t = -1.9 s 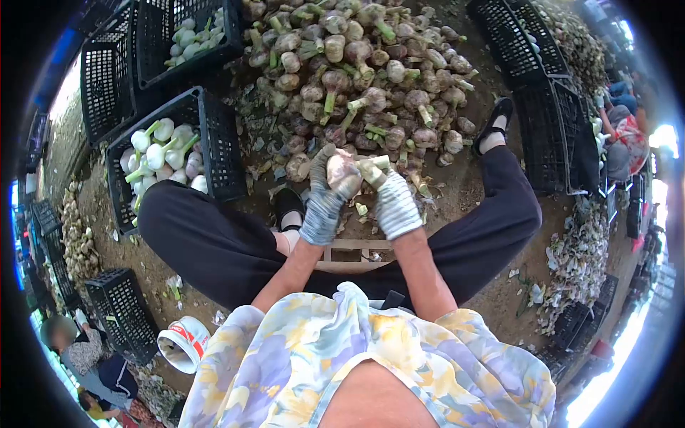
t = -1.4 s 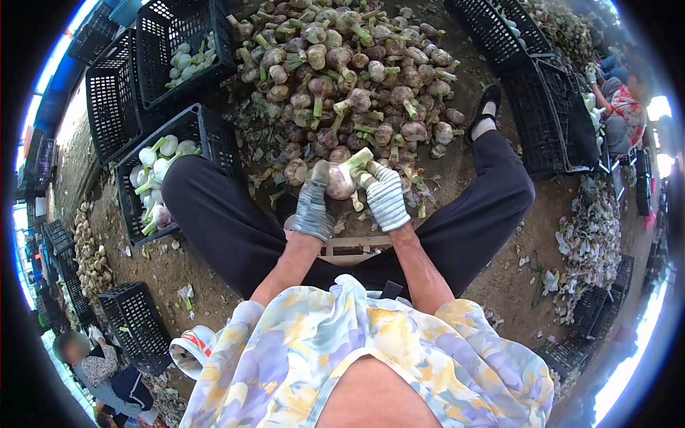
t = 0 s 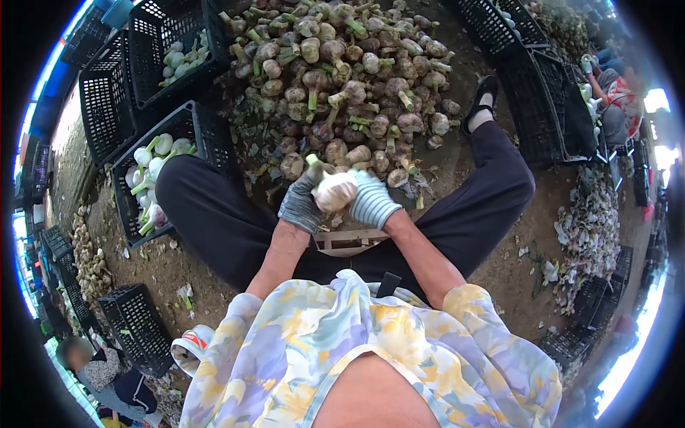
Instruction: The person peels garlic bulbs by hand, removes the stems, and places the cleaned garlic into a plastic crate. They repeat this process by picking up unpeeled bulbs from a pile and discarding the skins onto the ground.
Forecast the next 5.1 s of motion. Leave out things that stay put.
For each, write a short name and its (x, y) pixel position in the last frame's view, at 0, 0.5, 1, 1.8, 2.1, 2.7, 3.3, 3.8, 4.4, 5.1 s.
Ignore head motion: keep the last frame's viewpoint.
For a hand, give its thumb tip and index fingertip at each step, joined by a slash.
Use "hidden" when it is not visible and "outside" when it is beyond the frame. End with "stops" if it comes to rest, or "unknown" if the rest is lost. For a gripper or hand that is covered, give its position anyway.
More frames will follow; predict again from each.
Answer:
garlic bulb with stem: (335, 192) (329, 175) (303, 173) (150, 178) hidden hidden hidden hidden hidden hidden
garlic bulb with stem: (379, 125) (379, 125) (379, 125) (371, 131) (329, 156) (340, 164) (334, 168) (329, 176) (319, 172) (334, 191)
left hand: (316, 165)/(330, 168) (306, 161)/(310, 173) (270, 156)/(296, 155) (315, 159)/(319, 160) (333, 154)/(325, 138) (358, 173)/(335, 151) (351, 175)/(327, 156) (304, 152)/(328, 164) (313, 164)/(320, 150) (318, 162)/(332, 167)
right hand: (346, 196)/(351, 193) (348, 168)/(345, 160) (342, 230)/(343, 226) (367, 123)/(370, 118) (345, 137)/(342, 136) (354, 150)/(348, 150) (344, 152)/(342, 151) (353, 169)/(349, 158) (349, 177)/(345, 171) (355, 195)/(355, 182)

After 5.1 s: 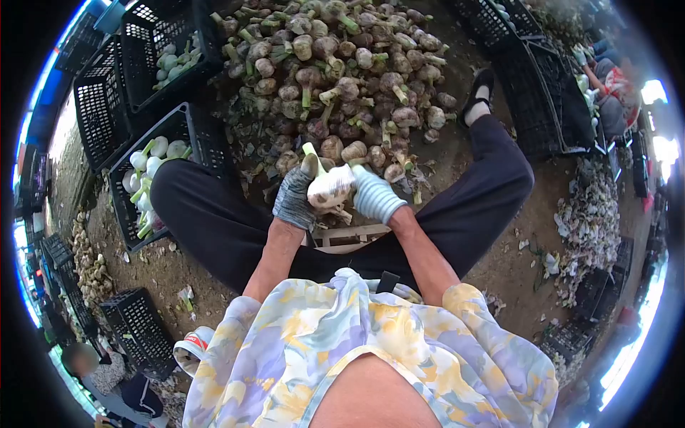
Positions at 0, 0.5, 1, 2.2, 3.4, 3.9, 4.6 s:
garlic bulb with stem: (330, 188) (319, 193) (316, 171) (163, 166) hidden hidden hidden
garlic bulb with stem: (346, 88) (346, 88) (346, 88) (336, 86) (321, 177) (332, 175) (323, 183)
left hand: (311, 159)/(326, 164) (305, 163)/(321, 172) (295, 158)/(302, 165) (242, 138)/(241, 134) (299, 150)/(338, 173) (306, 156)/(332, 160) (316, 155)/(343, 161)
right hand: (351, 191)/(350, 178) (348, 190)/(340, 183) (371, 151)/(366, 142) (329, 90)/(331, 86) (356, 182)/(349, 156) (345, 164)/(342, 156) (352, 191)/(347, 177)

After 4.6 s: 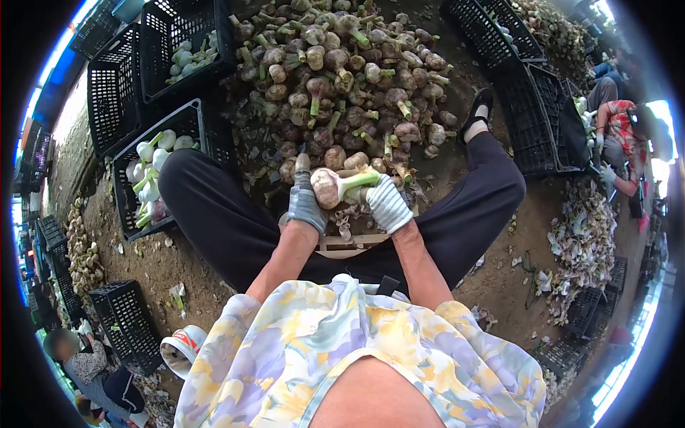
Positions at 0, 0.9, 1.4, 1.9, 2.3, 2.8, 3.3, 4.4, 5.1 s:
garlic bulb with stem: (327, 187) (338, 193) (328, 176) (323, 182) (305, 176) (169, 136) hidden hidden hidden
garlic bulb with stem: hidden hidden hidden hidden hidden (367, 120) (319, 144) (346, 172) (344, 177)
left hand: (324, 158)/(349, 166) (338, 184)/(338, 175) (311, 159)/(319, 163) (313, 171)/(307, 173) (277, 157)/(297, 159) (192, 129)/(181, 125) (317, 148)/(315, 128) (352, 178)/(343, 157) (353, 176)/(344, 160)
right hand: (355, 196)/(351, 182) (368, 187)/(364, 179) (331, 226)/(317, 213) (339, 167)/(340, 166) (348, 198)/(347, 191) (364, 114)/(371, 107) (343, 133)/(337, 135) (366, 155)/(360, 151) (361, 174)/(356, 166)

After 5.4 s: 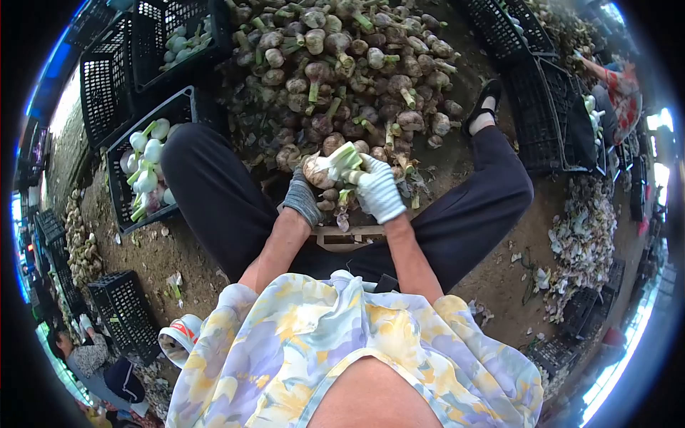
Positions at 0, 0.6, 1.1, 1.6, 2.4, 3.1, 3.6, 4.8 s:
garlic bulb with stem: (321, 171) (331, 174) (336, 184) (333, 161) (318, 160) (295, 154) (152, 125) hidden
garlic bulb with stem: (410, 121) (410, 121) (410, 121) (410, 121) (410, 121) (410, 121) (409, 122) (329, 180)
left hand: (308, 151)/(330, 167) (321, 149)/(333, 156) (325, 159)/(332, 161) (313, 151)/(319, 153) (297, 148)/(290, 145) (274, 148)/(271, 149) (272, 136)/(277, 139) (308, 151)/(338, 166)
right hand: (347, 171)/(343, 165) (359, 179)/(355, 172) (376, 162)/(378, 161) (337, 187)/(333, 183) (343, 179)/(342, 171) (323, 192)/(325, 185) (407, 122)/(404, 111) (359, 176)/(356, 159)

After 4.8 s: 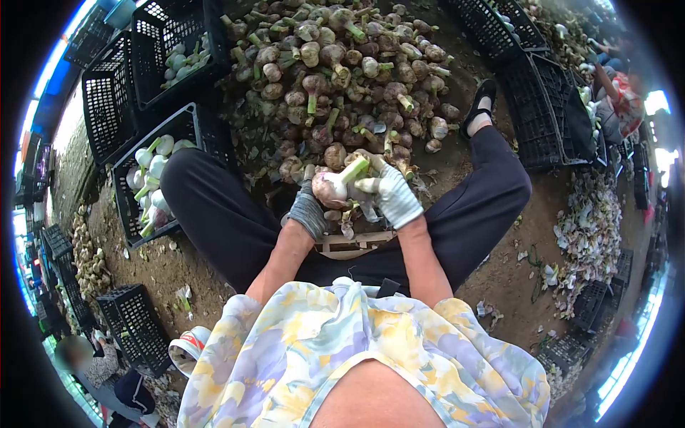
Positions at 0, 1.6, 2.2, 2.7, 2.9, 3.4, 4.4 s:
garlic bulb with stem: (331, 188) (325, 174) hidden hidden hidden hidden hidden
garlic bulb with stem: (396, 92) (396, 92) (395, 96) (336, 164) (337, 171) (348, 173) (340, 193)
left hand: (309, 162)/(339, 175) (305, 161)/(310, 165) (274, 146)/(277, 144) (347, 163)/(329, 143) (341, 165)/(335, 154) (352, 167)/(349, 164) (327, 168)/(338, 175)
right hand: (359, 183)/(355, 167) (369, 184)/(367, 178) (397, 93)/(405, 92) (346, 149)/(348, 145) (352, 160)/(352, 153) (371, 180)/(367, 168) (360, 192)/(357, 182)

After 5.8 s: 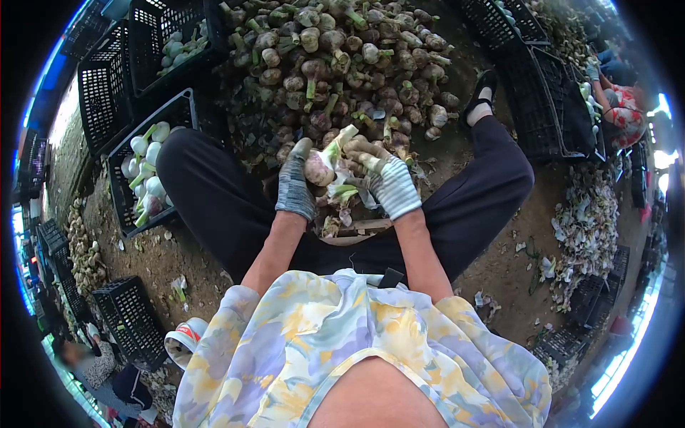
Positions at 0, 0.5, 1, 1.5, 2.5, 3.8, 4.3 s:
garlic bulb with stem: (320, 168) (334, 184) (334, 187) (328, 172) (333, 168) (327, 166) (322, 160)
left hand: (308, 145)/(318, 153) (327, 156)/(346, 167) (322, 155)/(333, 161) (299, 145)/(337, 155) (319, 147)/(328, 145) (309, 149)/(325, 153) (299, 147)/(301, 147)
right hand: (357, 163)/(353, 152) (359, 170)/(352, 153) (366, 153)/(373, 149) (350, 167)/(344, 160) (357, 168)/(354, 157) (345, 198)/(335, 194) (346, 174)/(347, 167)

